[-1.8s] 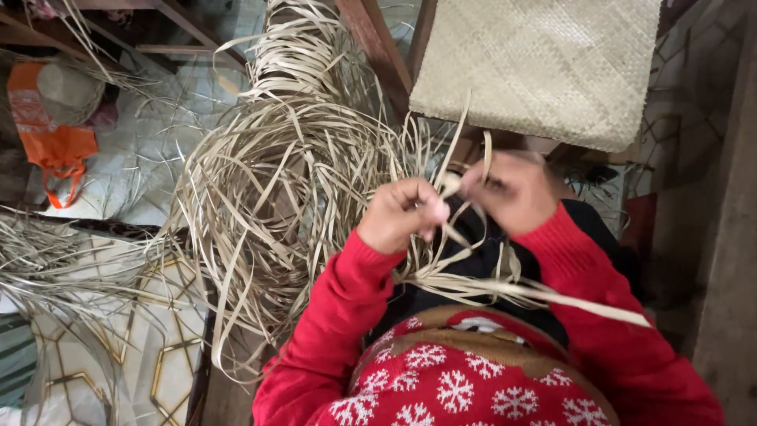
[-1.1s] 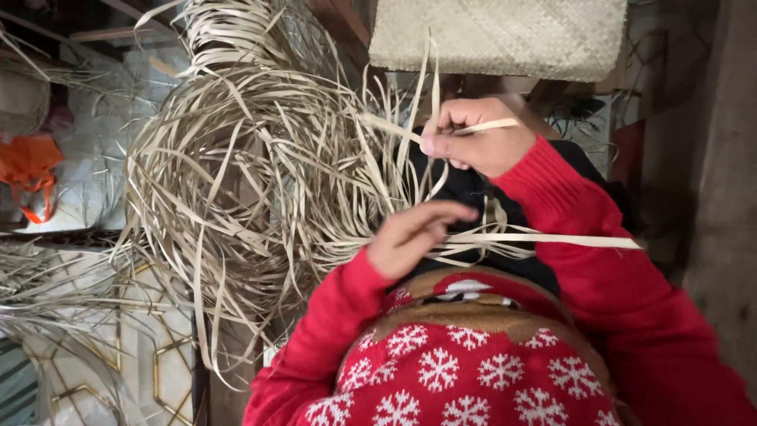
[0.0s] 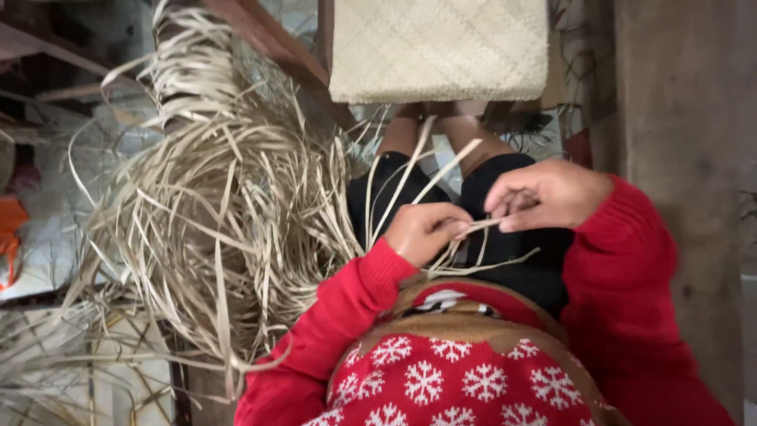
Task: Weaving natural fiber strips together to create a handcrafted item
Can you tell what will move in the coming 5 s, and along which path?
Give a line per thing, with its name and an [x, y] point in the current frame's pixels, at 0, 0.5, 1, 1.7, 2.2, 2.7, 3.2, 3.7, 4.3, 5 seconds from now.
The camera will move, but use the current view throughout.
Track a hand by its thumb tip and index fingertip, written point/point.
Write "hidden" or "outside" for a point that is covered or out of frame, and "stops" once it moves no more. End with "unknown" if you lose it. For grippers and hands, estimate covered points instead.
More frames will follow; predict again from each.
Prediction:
small bunch of pale fiber strips: [475, 226] [467, 197] [462, 187] [450, 188] [431, 183] [445, 197] [423, 221] [421, 227] [421, 234] [418, 239]
left hand: [467, 230]/[473, 221] [455, 214]/[453, 204] [456, 195]/[454, 186] [451, 193]/[446, 183] [432, 186]/[430, 181] [442, 201]/[438, 194] [425, 224]/[422, 213] [422, 229]/[419, 218] [423, 237]/[418, 227] [421, 244]/[415, 230]
right hand: [505, 228]/[490, 213] [489, 189]/[485, 156] [481, 180]/[478, 150] [465, 175]/[463, 180] [550, 131]/[551, 148] [449, 195]/[457, 197] [431, 226]/[427, 223] [426, 230]/[422, 229] [426, 235]/[427, 238] [424, 241]/[423, 243]

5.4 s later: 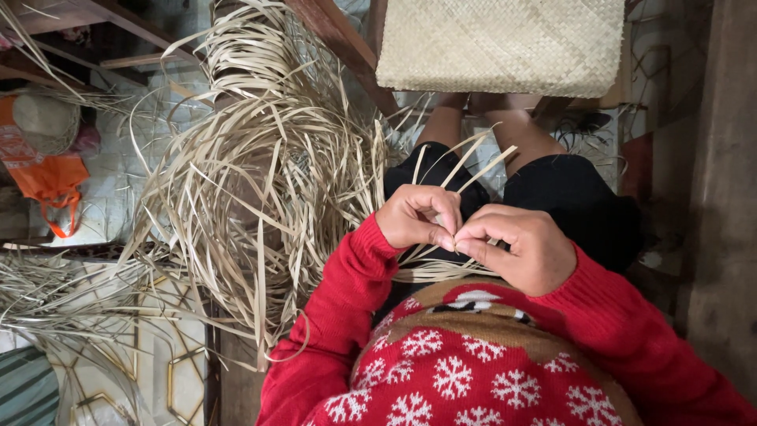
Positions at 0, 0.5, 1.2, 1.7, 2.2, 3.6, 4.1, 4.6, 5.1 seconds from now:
small bunch of pale fiber strips: [454, 241] [449, 240] [458, 208] [459, 228] [459, 219] stops
left hand: [457, 248]/[453, 231] [449, 245]/[445, 237] [460, 220]/[456, 220] [455, 234]/[457, 235] [455, 225]/[455, 229] [464, 225]/[463, 228] [463, 229]/[463, 234] stops
right hand: [458, 243]/[461, 246] [459, 242]/[460, 244] [461, 215]/[464, 213] [466, 226]/[464, 235] [471, 216]/[480, 200] [475, 230]/[469, 225] [470, 232]/[468, 233] stops

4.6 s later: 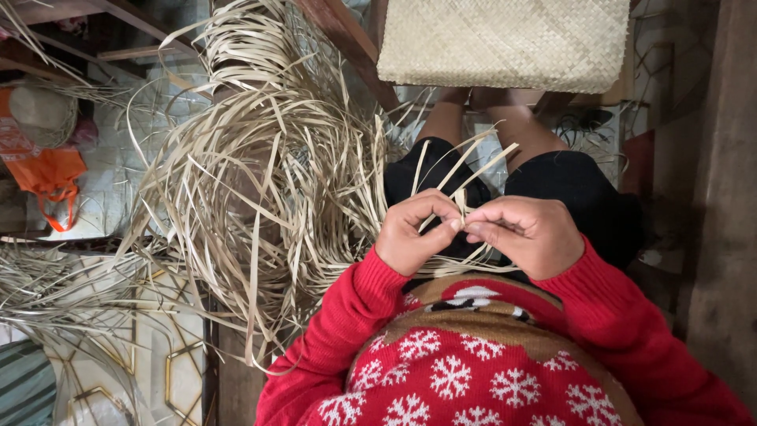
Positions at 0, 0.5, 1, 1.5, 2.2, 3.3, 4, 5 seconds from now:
small bunch of pale fiber strips: [462, 215] [463, 215] [463, 214] [467, 209] [464, 218] [478, 218] [477, 199] [486, 168]
left hand: [461, 222]/[459, 225] [462, 226]/[463, 229] [457, 224]/[458, 227] [463, 225]/[463, 225] [450, 214]/[454, 220] [467, 205]/[467, 202] [479, 185]/[475, 178] [471, 144]/[468, 140]
right hand: [474, 227]/[468, 225] [469, 229]/[470, 227] [468, 227]/[463, 229] [469, 223]/[471, 226] [483, 220]/[484, 229] [483, 216]/[492, 221] [489, 220]/[475, 230] [487, 195]/[493, 208]

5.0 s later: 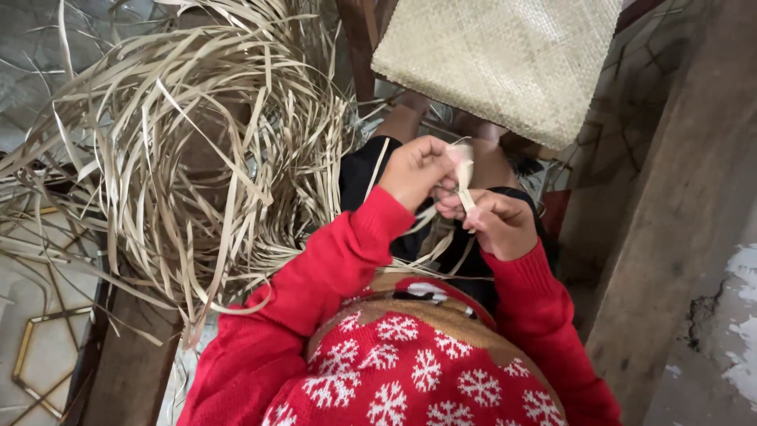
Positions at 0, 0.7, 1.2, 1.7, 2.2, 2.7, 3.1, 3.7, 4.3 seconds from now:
small bunch of pale fiber strips: [465, 189] [466, 184] [458, 197] [463, 210] [460, 216] [461, 220] [461, 215] [457, 216] [457, 220]
left hand: [454, 163]/[451, 158] [468, 191]/[468, 182] [470, 187]/[466, 173] [468, 201]/[474, 199] [458, 206]/[469, 204] [459, 210]/[470, 206] [464, 206]/[469, 208] [456, 210]/[459, 208] [462, 211]/[467, 206]
right hand: [463, 216]/[464, 229] [445, 206]/[447, 219] [473, 203]/[481, 204] [473, 208]/[480, 203] [474, 211]/[475, 211] [465, 210]/[466, 212] stops

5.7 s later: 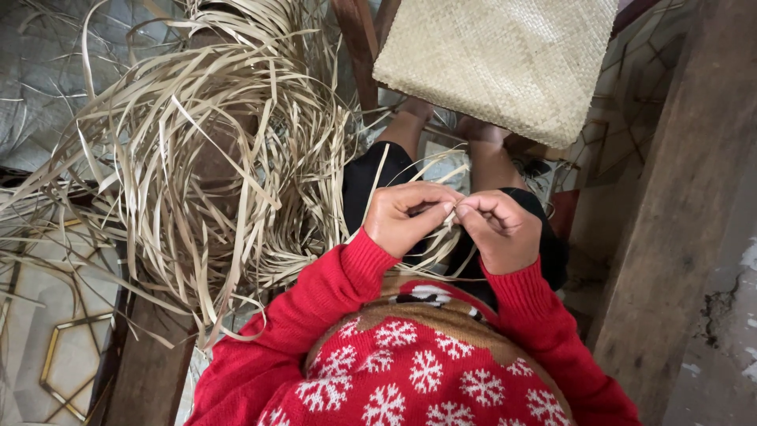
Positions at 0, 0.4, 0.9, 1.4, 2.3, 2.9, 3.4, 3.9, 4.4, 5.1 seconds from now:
small bunch of pale fiber strips: [451, 215] [450, 211] [456, 212] [456, 209] [457, 206] [457, 205] [463, 198] [464, 198] [464, 200] [458, 204]
left hand: [454, 207]/[455, 203] [449, 202]/[452, 201] [450, 214]/[450, 205] [448, 209]/[446, 198] [457, 211]/[459, 204] [455, 207]/[452, 198] [463, 206]/[460, 208] [461, 207]/[461, 210] [465, 212]/[465, 215] [456, 206]/[451, 199]
right hand: [462, 208]/[463, 205] [457, 206]/[458, 204] [463, 207]/[462, 209] [471, 198]/[486, 194] [463, 210]/[459, 208] [466, 213]/[467, 198] [467, 208]/[469, 201] stops

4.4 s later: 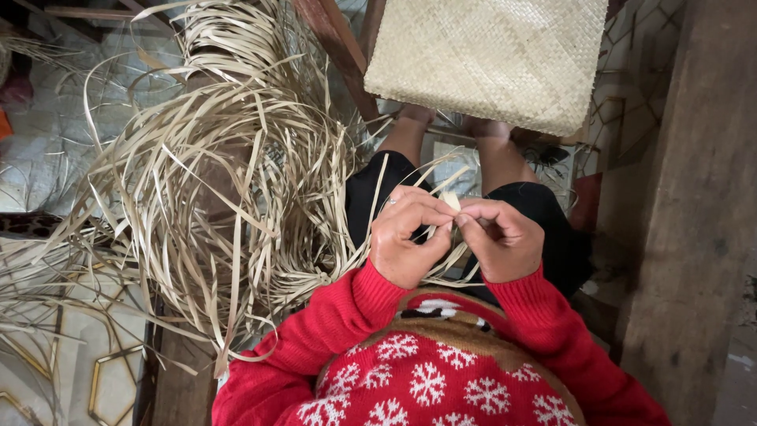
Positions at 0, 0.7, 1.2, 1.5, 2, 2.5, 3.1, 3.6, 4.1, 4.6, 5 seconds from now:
small bunch of pale fiber strips: [452, 208] [450, 212] [450, 208] [449, 207] [451, 211] [451, 212] [443, 210] [452, 220] [437, 206] [440, 212] [427, 202]
left hand: [453, 221]/[452, 225] [448, 214]/[442, 207] [452, 216]/[446, 210] [450, 216]/[449, 215] [451, 217]/[449, 217] [449, 213]/[443, 206] [433, 200]/[431, 194] [429, 190]/[428, 181] [427, 190]/[426, 191] [445, 202]/[440, 198] [419, 183]/[419, 182]
right hand: [461, 216]/[463, 215] [466, 214]/[464, 209] [461, 217]/[464, 209] [458, 216]/[458, 211] [459, 214]/[459, 211] [460, 218]/[457, 211] [463, 206]/[447, 221] [456, 216]/[452, 222] [447, 230]/[442, 239] [443, 220]/[444, 241] [441, 237]/[448, 256]

